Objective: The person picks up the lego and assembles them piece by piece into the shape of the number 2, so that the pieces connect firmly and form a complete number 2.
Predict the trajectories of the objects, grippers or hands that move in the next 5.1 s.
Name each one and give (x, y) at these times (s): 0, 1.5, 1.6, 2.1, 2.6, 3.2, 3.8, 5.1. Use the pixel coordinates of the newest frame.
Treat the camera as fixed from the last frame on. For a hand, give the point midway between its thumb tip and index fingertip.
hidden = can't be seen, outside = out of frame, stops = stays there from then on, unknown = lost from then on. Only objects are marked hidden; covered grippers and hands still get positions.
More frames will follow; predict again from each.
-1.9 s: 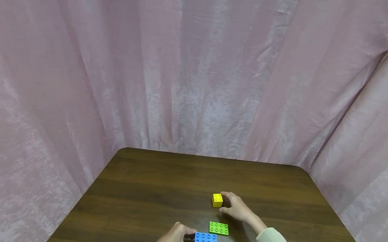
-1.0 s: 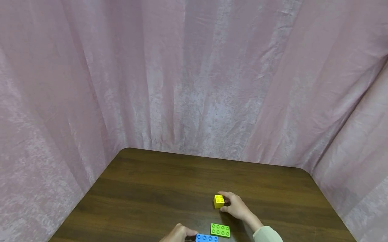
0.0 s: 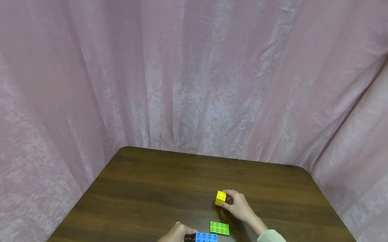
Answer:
yellow lego block: (221, 198) (222, 231) (221, 232) (218, 235) (217, 235) (215, 235) stops
right hand: (219, 199) (218, 229) (218, 230) (215, 233) (214, 234) (213, 234) (210, 234) (212, 237)

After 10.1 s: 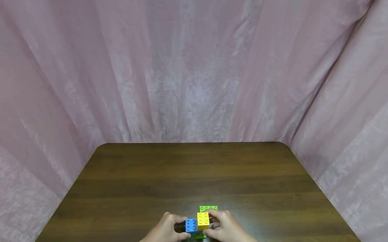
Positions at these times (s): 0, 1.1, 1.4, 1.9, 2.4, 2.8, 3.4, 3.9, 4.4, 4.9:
left hand: (191, 229) (190, 230) (190, 225) (194, 223) stops
right hand: (200, 223) (203, 218) (203, 219) (202, 218) (201, 219) (200, 218) (199, 219) (199, 219) (199, 220) (206, 206)

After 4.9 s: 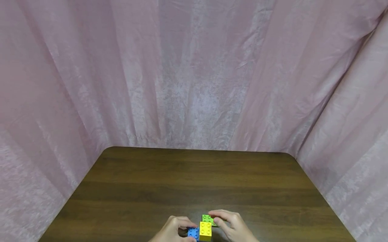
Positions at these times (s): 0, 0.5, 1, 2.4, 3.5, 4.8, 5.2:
lime green flat lego plate: (208, 218) (208, 218) (208, 218) (213, 213) (198, 226) stops
right hand: (209, 215) (213, 214) (211, 222) (213, 214) (200, 223) (200, 228) (201, 227)

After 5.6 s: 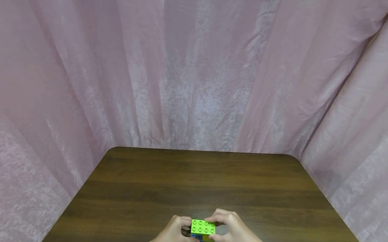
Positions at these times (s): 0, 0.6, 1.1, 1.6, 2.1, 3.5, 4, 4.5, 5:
yellow lego block: (206, 238) (206, 238) (206, 238) (206, 238) hidden (207, 233) (204, 218) (205, 211) (206, 209)
lime green flat lego plate: (203, 227) (203, 227) (203, 227) (203, 227) (203, 227) (202, 221) (199, 205) (201, 199) (202, 197)
blue and green lego assembly: (198, 237) (198, 237) (198, 237) (198, 237) hidden (196, 233) (198, 227) (198, 224) (199, 221)
left hand: (199, 234) (198, 234) (198, 234) (198, 234) (197, 232) (192, 233) (193, 223) (193, 219) (192, 218)
right hand: (204, 227) (204, 229) (204, 229) (204, 229) (203, 229) (209, 222) (207, 207) (208, 201) (209, 199)

